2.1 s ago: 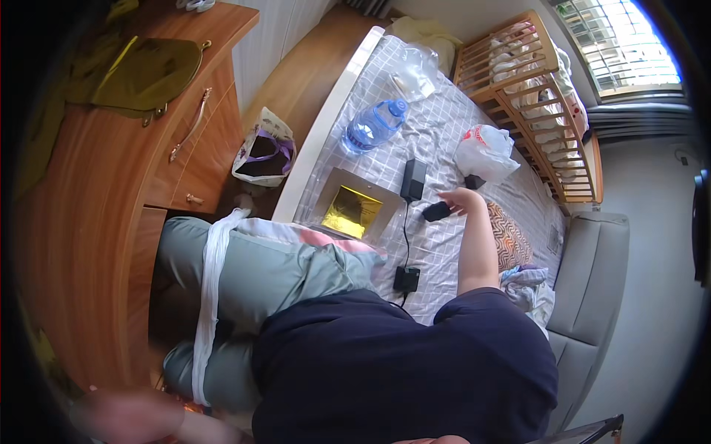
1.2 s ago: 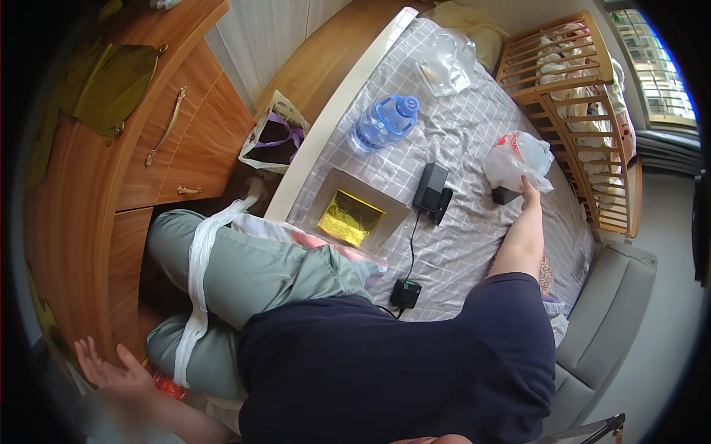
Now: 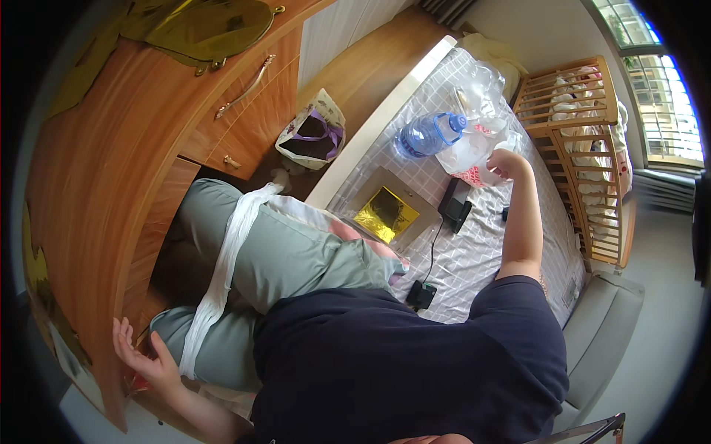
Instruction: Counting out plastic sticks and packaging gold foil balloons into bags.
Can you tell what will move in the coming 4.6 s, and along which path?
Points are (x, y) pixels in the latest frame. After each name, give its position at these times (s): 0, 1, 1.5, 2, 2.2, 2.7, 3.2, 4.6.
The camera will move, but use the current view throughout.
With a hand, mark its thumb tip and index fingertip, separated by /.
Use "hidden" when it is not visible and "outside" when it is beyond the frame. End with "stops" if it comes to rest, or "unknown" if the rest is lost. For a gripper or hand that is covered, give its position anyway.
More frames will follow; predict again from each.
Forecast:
right hand: (489, 163)/(488, 163) (476, 149)/(476, 144) (490, 141)/(488, 137) (480, 132)/(473, 129) (458, 138)/(455, 130) (446, 150)/(446, 132) (457, 144)/(459, 130) (481, 146)/(482, 143)

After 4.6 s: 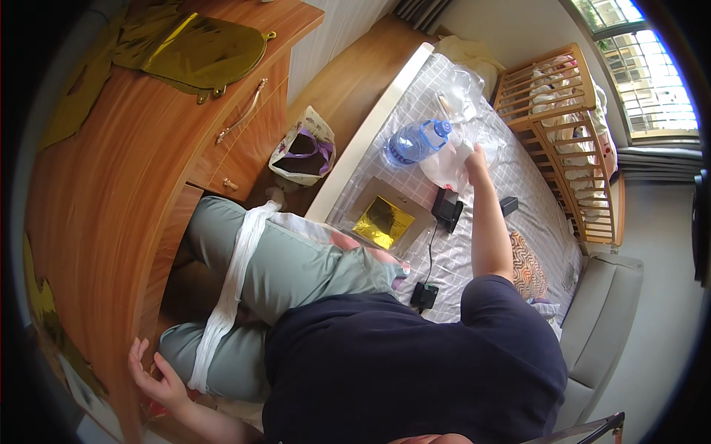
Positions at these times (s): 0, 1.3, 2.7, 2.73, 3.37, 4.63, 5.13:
bunch of clear plastic sticks: hidden (511, 98) (72, 280) (72, 279) (76, 267) (86, 239) (86, 239)
left hand: (152, 357)/(127, 352) (151, 348)/(128, 341) (82, 276)/(66, 257) (82, 275)/(66, 257) (83, 277)/(64, 256) (74, 280)/(63, 256) (68, 296)/(53, 269)
right hand: (458, 147)/(458, 144) (483, 98)/(482, 100) (86, 268)/(70, 246) (86, 268)/(69, 246) (81, 242)/(52, 225) (460, 149)/(457, 136) (398, 200)/(399, 197)

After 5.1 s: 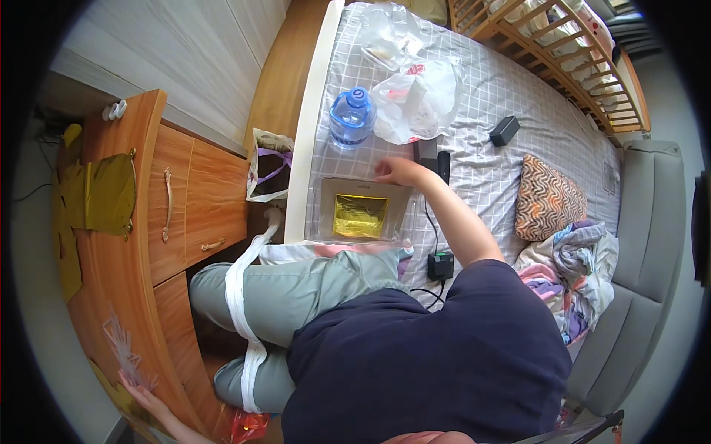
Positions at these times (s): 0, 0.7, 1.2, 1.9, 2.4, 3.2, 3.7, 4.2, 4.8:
white plastic bag with red print: (417, 102) (415, 98) (425, 100) (473, 108) (490, 102) (490, 102) hidden hidden hidden
bunch of clear plastic sticks: (124, 353) (124, 353) (124, 353) (124, 353) (124, 353) (134, 370) (130, 347) (135, 348) (139, 329)
right hand: (377, 175)/(378, 170) (391, 135)/(398, 125) (474, 76)/(484, 77) (526, 112)/(532, 111) (372, 55)/(357, 36) (141, 365)/(136, 364) (115, 318)/(110, 303) (120, 337)/(117, 328) (110, 334)/(110, 335)

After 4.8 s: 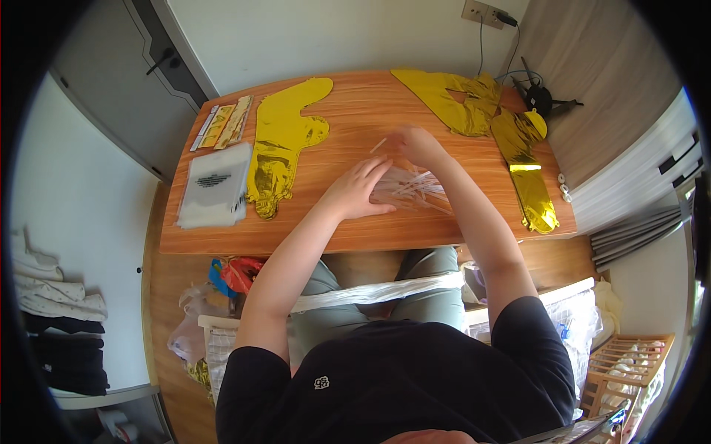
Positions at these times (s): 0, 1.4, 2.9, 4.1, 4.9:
right hand: (398, 143)/(390, 139) (389, 159)/(388, 156) (435, 207)/(439, 173) (434, 195)/(437, 182) (432, 183)/(430, 168)

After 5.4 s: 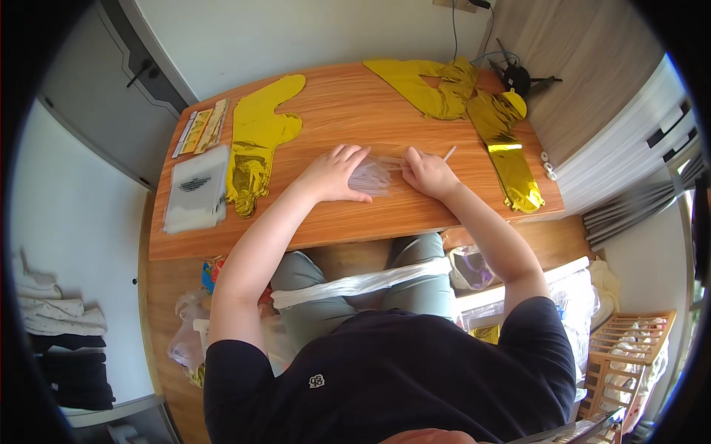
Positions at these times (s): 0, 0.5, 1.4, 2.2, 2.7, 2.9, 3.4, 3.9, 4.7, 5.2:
bunch of clear plastic sticks: (372, 175) (376, 176) (378, 177) (313, 141) (326, 143) (318, 140) (342, 140) (327, 144) (328, 147) (322, 153)
left hand: (369, 200)/(365, 149) (372, 196)/(368, 163) (366, 188)/(366, 170) (332, 142)/(326, 140) (338, 143)/(330, 137) (331, 142)/(327, 136) (348, 150)/(337, 131) (350, 165)/(346, 147) (351, 158)/(347, 149) (350, 162)/(344, 152)
right hand: (406, 168)/(409, 159) (397, 171)/(405, 165) (403, 162)/(413, 159) (359, 123)/(363, 140) (341, 140)/(339, 146) (335, 141)/(341, 152) (331, 143)/(351, 123) (324, 146)/(331, 142) (325, 149)/(324, 132) (323, 150)/(321, 140)

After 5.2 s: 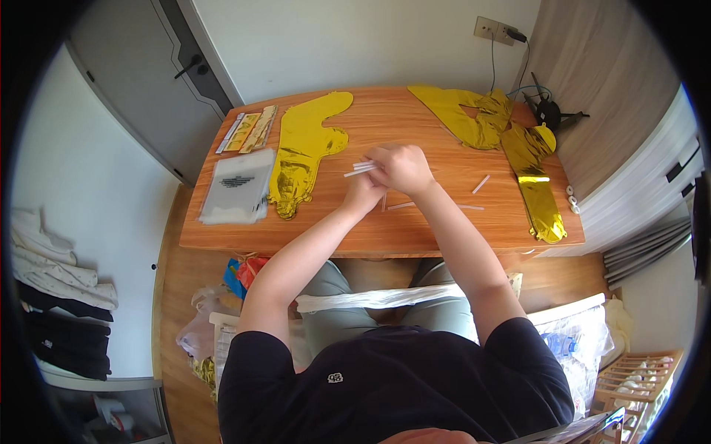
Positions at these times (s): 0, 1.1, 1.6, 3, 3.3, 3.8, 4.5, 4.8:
bunch of clear plastic sticks: (368, 169) (367, 167) (367, 169) (425, 176) (458, 189) (465, 195) (463, 206) (461, 207)
left hand: (391, 180)/(386, 170) (381, 161)/(375, 157) (381, 162)/(376, 161) (439, 169)/(437, 167) (465, 187)/(463, 176) (437, 188)/(441, 161) (425, 186)/(439, 168) (439, 179)/(435, 170)
right hand: (370, 165)/(369, 156) (384, 149)/(383, 160) (380, 153)/(386, 160) (457, 153)/(444, 168) (483, 175)/(463, 176) (444, 190)/(452, 184) (442, 199)/(450, 202) (442, 201)/(452, 202)

